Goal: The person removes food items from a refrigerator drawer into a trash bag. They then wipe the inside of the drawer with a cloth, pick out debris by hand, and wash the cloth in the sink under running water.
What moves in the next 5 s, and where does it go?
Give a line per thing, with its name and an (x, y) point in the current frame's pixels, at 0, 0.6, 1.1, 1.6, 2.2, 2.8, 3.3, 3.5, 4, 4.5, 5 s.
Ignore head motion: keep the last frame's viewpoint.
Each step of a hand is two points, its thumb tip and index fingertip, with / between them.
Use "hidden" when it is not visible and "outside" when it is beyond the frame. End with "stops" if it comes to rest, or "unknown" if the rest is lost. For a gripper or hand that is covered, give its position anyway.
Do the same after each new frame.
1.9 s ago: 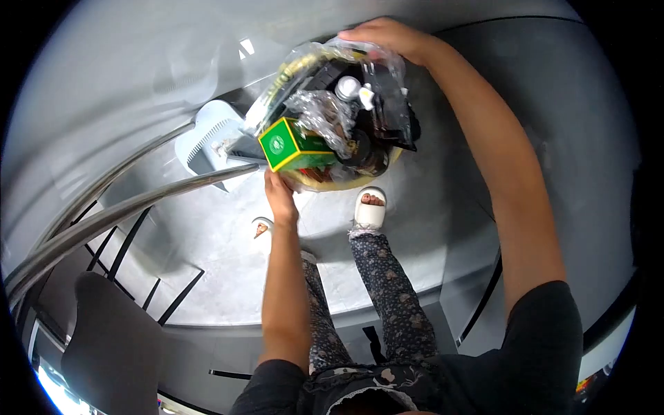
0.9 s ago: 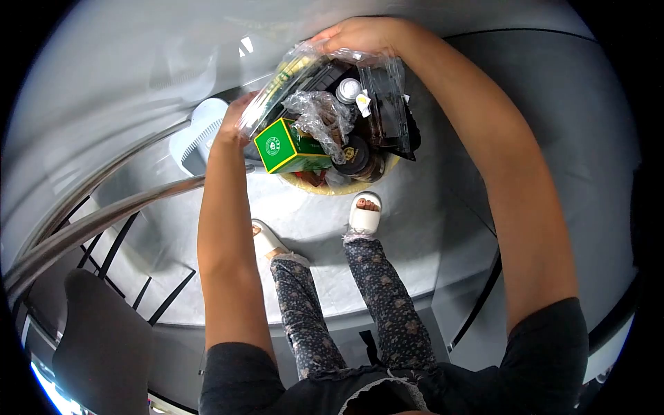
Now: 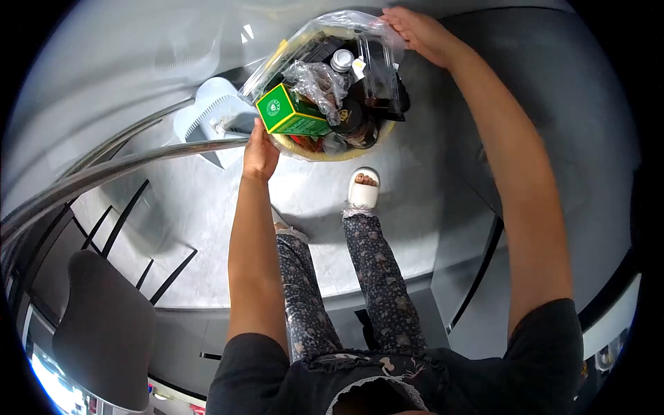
translucent plastic trash bag with rubbish: (325, 88) (321, 94) (321, 105) (351, 105) (347, 102) (368, 129) (419, 171) (445, 200) (438, 230) (410, 359) (263, 317)
left hand: (264, 119)/(272, 113) (300, 160)/(294, 158) (270, 176)/(279, 167) (334, 144)/(349, 135) (310, 155)/(298, 153) (339, 159)/(337, 149) (344, 165)/(342, 153) (340, 159)/(338, 147) (316, 140)/(315, 136) (302, 260)/(296, 243) (292, 356)/(303, 345)
right hand: (384, 16)/(372, 22) (384, 46)/(380, 31) (394, 40)/(387, 48) (389, 122)/(411, 51) (383, 118)/(381, 102) (435, 188)/(435, 182) (526, 256)/(526, 253) (565, 311)/(564, 302) (551, 356)/(544, 372) outside (303, 344)/(303, 342)

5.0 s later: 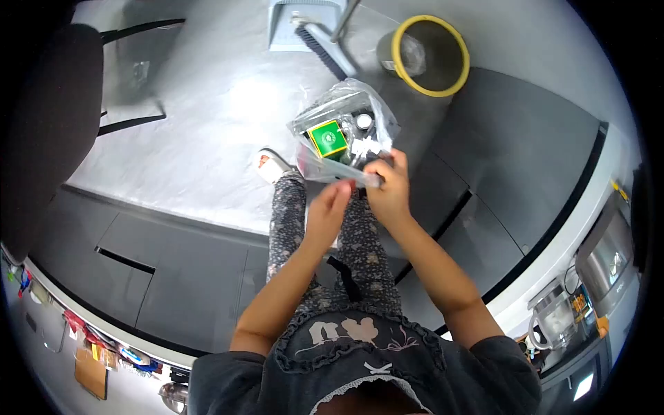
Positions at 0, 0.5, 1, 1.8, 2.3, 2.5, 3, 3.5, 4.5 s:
translucent plastic trash bag with rubbish: (342, 133) (265, 119) (260, 121) (265, 119) (253, 125) (255, 122) (247, 126) (242, 164) (85, 379)
left hand: (347, 188)/(351, 187) (250, 148)/(253, 148) (224, 156)/(225, 156) (215, 153)/(215, 154) (218, 155)/(219, 156) (225, 152)/(227, 153) (211, 162)/(212, 158) (208, 202)/(218, 204) (92, 381)/(90, 376)
right hand: (368, 175)/(370, 173) (278, 148)/(284, 136) (310, 116)/(301, 108) (333, 97)/(336, 94) (279, 138)/(279, 129) (269, 147)/(273, 132) (268, 141)/(272, 131) (297, 149)/(303, 154) (63, 365)/(64, 365)

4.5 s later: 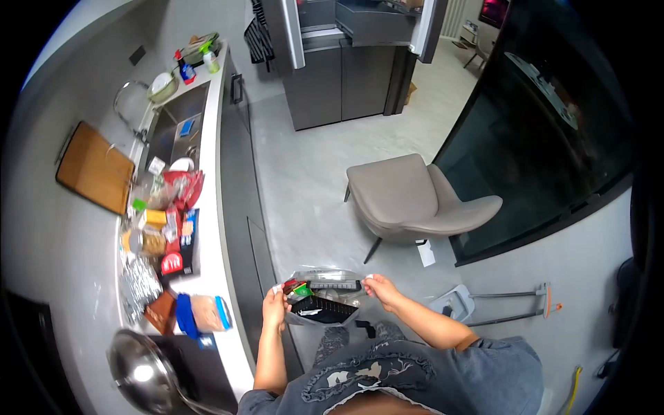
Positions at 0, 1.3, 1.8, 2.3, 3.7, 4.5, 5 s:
translucent plastic trash bag with rubbish: (325, 296) (356, 127) (365, 135) (364, 136) hidden (343, 134) (343, 134)
blue cleaning cloth: (186, 314) (186, 314) (186, 314) (186, 314) (186, 314) (195, 342) (241, 177)
left hand: (280, 289)/(285, 286) (338, 105)/(339, 107) (352, 117)/(352, 119) (349, 122)/(343, 126) (214, 143)/(211, 145) (204, 342)/(201, 358) (140, 194)/(134, 202)
right hand: (363, 282)/(364, 284) (378, 118)/(378, 123) (383, 127)/(383, 130) (384, 130)/(390, 135) (291, 85)/(291, 90) (238, 110)/(239, 112) (243, 95)/(244, 99)

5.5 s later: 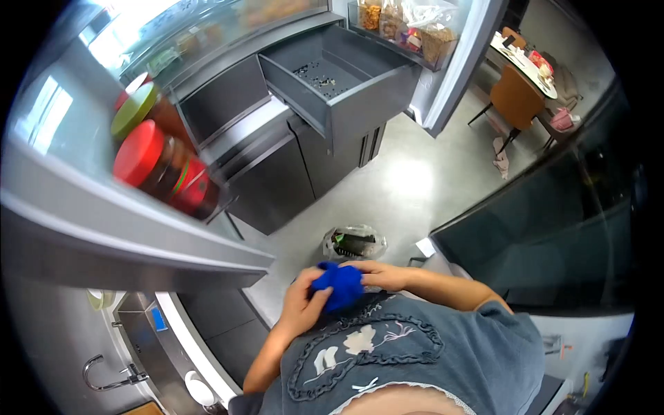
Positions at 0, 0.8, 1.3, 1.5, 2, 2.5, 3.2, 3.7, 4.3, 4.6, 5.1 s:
blue cleaning cloth: (338, 285) (336, 43) (302, 62) (298, 67) (289, 76) (300, 75) (301, 82) (312, 69) (324, 66) (340, 90) (338, 79)
left hand: (326, 290)/(324, 278) (328, 153)/(327, 140) (326, 124)/(319, 121) (326, 114)/(319, 112) (334, 113)/(319, 108) (342, 114)/(327, 108) (355, 125)/(336, 107) stops
right hand: (355, 285)/(335, 273) (331, 31)/(334, 29) (301, 59)/(304, 54) (291, 84)/(287, 78) (286, 76)/(285, 64) (295, 71)/(286, 70) (298, 81)/(288, 75) (318, 66)/(305, 64) (331, 66)/(320, 63) (346, 83)/(334, 82) (336, 69)/(326, 68)

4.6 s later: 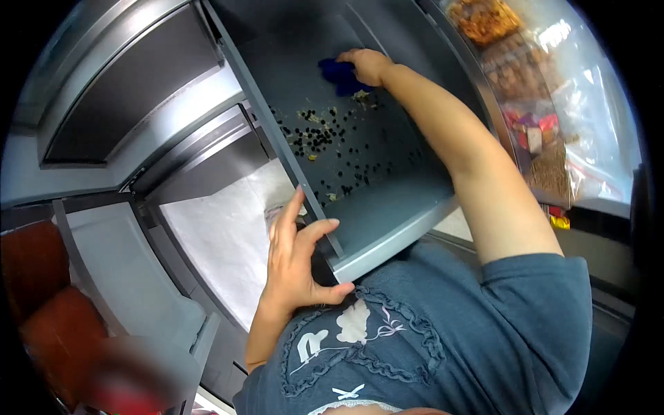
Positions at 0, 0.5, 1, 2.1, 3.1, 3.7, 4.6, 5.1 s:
blue cleaning cloth: (343, 75) (350, 67) (309, 59) stops
dark food crumbs: (326, 140) (326, 140) (326, 140) (328, 181) (363, 141) stops
left hand: (355, 282)/(331, 223) (355, 281)/(330, 222) (358, 284)/(332, 224) (358, 288)/(332, 219) (315, 277)/(288, 226) (292, 294)/(293, 286) (297, 260)/(296, 254) (275, 229)/(284, 226)
right hand: (359, 70)/(338, 58) (353, 50)/(335, 39) (282, 92)/(265, 78) (334, 193)/(302, 160) (299, 104)/(300, 107) (325, 304)/(348, 309) (276, 221)/(281, 221) (276, 221)/(276, 226)

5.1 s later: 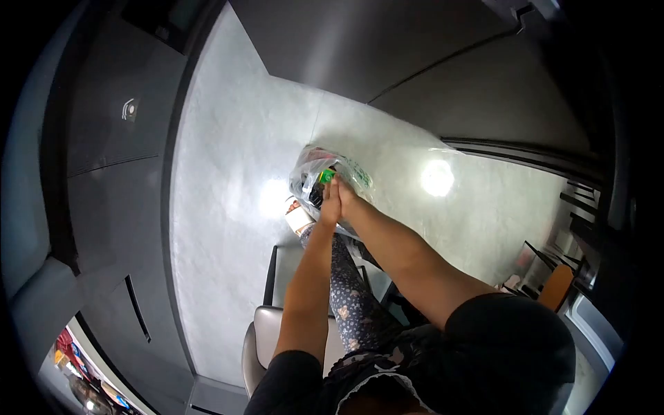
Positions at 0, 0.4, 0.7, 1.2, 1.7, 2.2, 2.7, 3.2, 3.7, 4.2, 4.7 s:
dark food crumbs: (595, 217) (595, 217) (595, 217) (595, 217) (575, 222) (563, 237) (572, 218) (576, 244) (579, 184) hidden hidden
left hand: (330, 181)/(335, 186) (345, 196)/(340, 185) (446, 342)/(445, 300) (512, 339)/(505, 302) (463, 292)/(452, 257) (424, 306)/(417, 274) (410, 321)/(404, 289) (354, 344)/(360, 323) (344, 360)/(355, 340) (327, 367)/(335, 347) (333, 333)/(338, 323)
right hand: (336, 172)/(325, 177) (354, 203)/(349, 202) outside/(527, 402) unknown

